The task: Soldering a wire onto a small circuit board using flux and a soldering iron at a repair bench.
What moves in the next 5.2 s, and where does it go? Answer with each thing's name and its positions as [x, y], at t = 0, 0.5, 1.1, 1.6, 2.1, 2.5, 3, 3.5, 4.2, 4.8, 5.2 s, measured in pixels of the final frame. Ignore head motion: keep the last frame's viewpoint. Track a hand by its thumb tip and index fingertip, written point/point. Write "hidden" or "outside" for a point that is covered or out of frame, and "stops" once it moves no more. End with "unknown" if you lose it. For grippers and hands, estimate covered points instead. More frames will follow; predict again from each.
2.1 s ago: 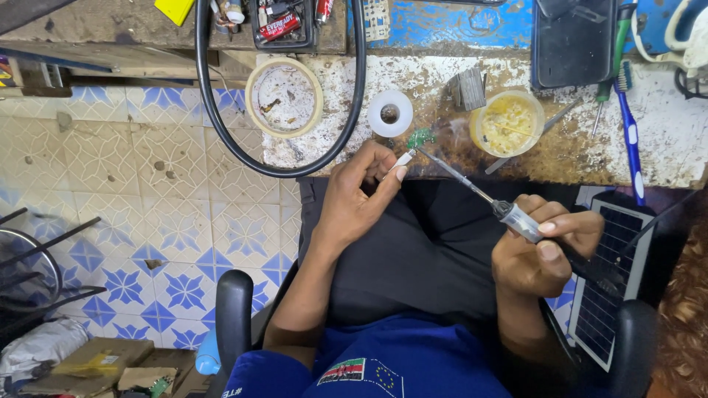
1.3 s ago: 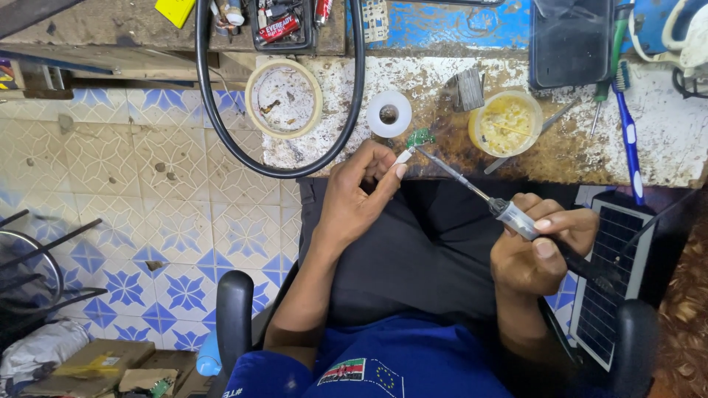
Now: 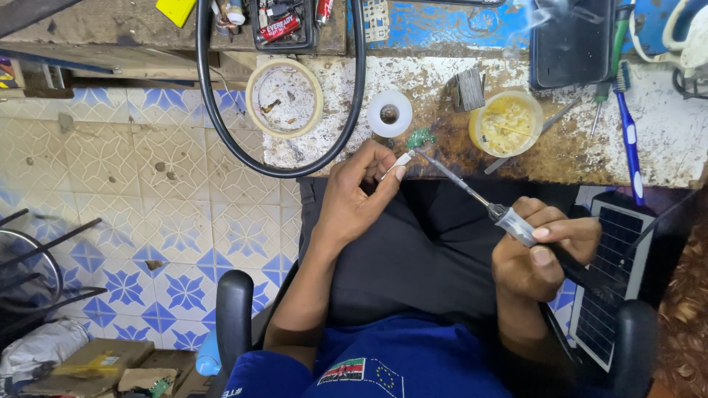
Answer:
soldering iron: [512, 224] [507, 227] [505, 229] [506, 230] stops
right hand: [535, 244]/[544, 237] [530, 244]/[540, 241] [527, 250]/[537, 245] [528, 251]/[537, 247] [526, 251]/[538, 247] [526, 251]/[536, 249] [529, 257]/[537, 253] stops

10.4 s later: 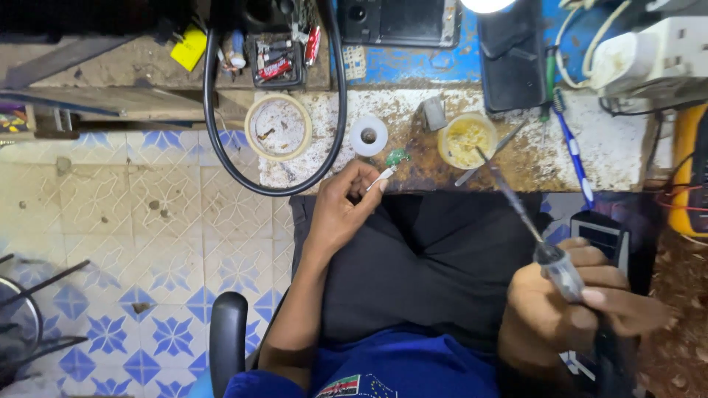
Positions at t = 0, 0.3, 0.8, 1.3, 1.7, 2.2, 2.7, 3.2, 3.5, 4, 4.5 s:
soldering iron: [559, 271] outside outside [536, 239] [467, 153] [434, 93] [423, 100] [413, 135] [411, 138] [411, 140] [446, 157]
short white cable with plug: [385, 176] [386, 178] [387, 178] [403, 189] [418, 189] [414, 202] [406, 211] [406, 215] [405, 219] stops
small green circuit board: [397, 157] [397, 157] [397, 157] [397, 157] [402, 157] [407, 173] [406, 179] [405, 186] stops
grey laminated metal block: [433, 114] [433, 114] [433, 114] [433, 114] [433, 114] [426, 127] [419, 141] [409, 171] stops
left hand: [384, 182]/[375, 191] [382, 184]/[377, 195] [385, 185]/[379, 194] [399, 197]/[400, 197] [415, 195]/[410, 194] [408, 209]/[405, 205] [402, 217]/[398, 215] [402, 223]/[395, 218] [402, 225]/[396, 222] [402, 227]/[394, 225] [402, 224]/[411, 237]
right hand: [583, 300]/[592, 301] outside outside [515, 265]/[535, 265] [449, 184]/[438, 161] [460, 139]/[415, 111] [438, 137]/[405, 125] [427, 168]/[396, 153] [430, 169]/[395, 155] [409, 178]/[393, 156] [423, 196]/[424, 173]

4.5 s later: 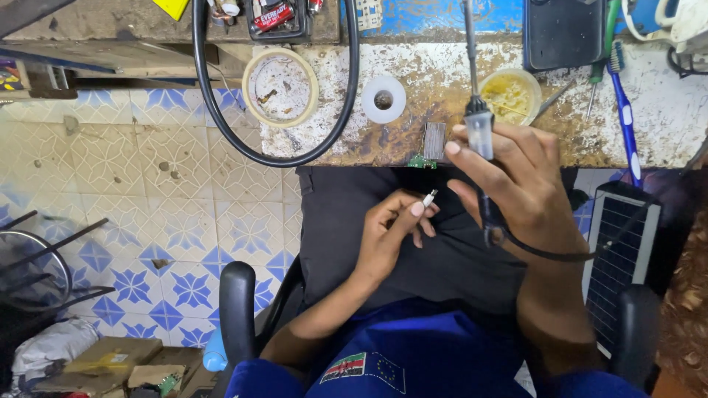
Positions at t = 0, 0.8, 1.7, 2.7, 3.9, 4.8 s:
soldering iron: [479, 130] [560, 229] [559, 229] [555, 216] [555, 233] [556, 233]
short white cable with plug: [428, 200] [424, 178] [426, 176] [425, 175] stops
left hand: [420, 204]/[429, 218] [420, 184]/[437, 192] [430, 183]/[428, 202] [427, 182]/[427, 201] [428, 181]/[430, 201] [429, 174]/[433, 199]
right hand: [447, 175]/[452, 150] [534, 265]/[539, 250] [533, 263]/[541, 249] [535, 251]/[539, 235] [558, 246]/[561, 239] [563, 250]/[566, 249]

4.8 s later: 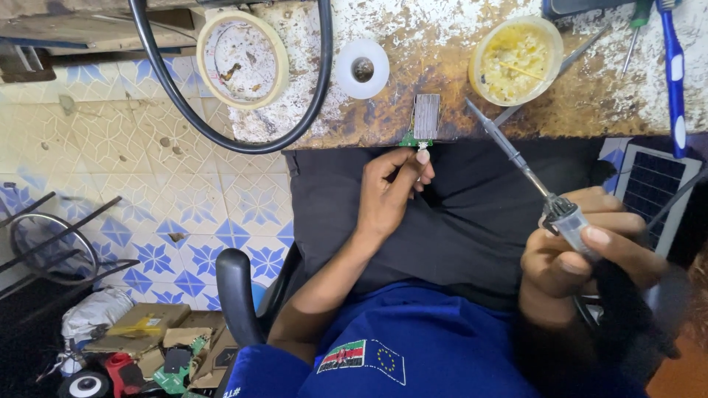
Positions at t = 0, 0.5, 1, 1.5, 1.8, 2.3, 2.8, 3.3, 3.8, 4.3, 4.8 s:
soldering iron: [571, 224] [520, 230] [512, 228] [498, 227] [498, 227] [499, 225] [533, 226] [449, 89] [430, 104] [504, 165] [518, 231]
grey laminated metal block: [427, 116] [427, 116] [427, 116] [427, 116] [427, 116] [427, 116] [427, 116] [427, 116] [410, 127] stops
right hand: [578, 248]/[583, 241] [527, 253]/[538, 243] [515, 252]/[529, 243] [498, 252]/[507, 242] [499, 250]/[508, 240] [503, 246]/[512, 240] [514, 250]/[533, 241] [412, 140]/[430, 105] [403, 139]/[406, 121] [471, 188]/[490, 180] [532, 254]/[539, 240]

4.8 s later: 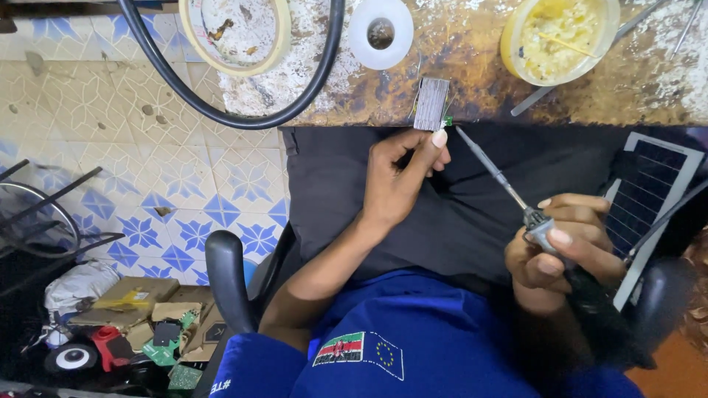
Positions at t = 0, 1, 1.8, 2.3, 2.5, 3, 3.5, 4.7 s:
soldering iron: [541, 230] [524, 219] [531, 223] [528, 220] [527, 219] [521, 221] [521, 224] [580, 163]
right hand: [557, 257]/[563, 241] [525, 239]/[531, 229] [536, 250]/[540, 234] [533, 242]/[539, 230] [534, 242]/[539, 228] [522, 240]/[529, 232] [522, 247]/[524, 235] [589, 178]/[598, 160]

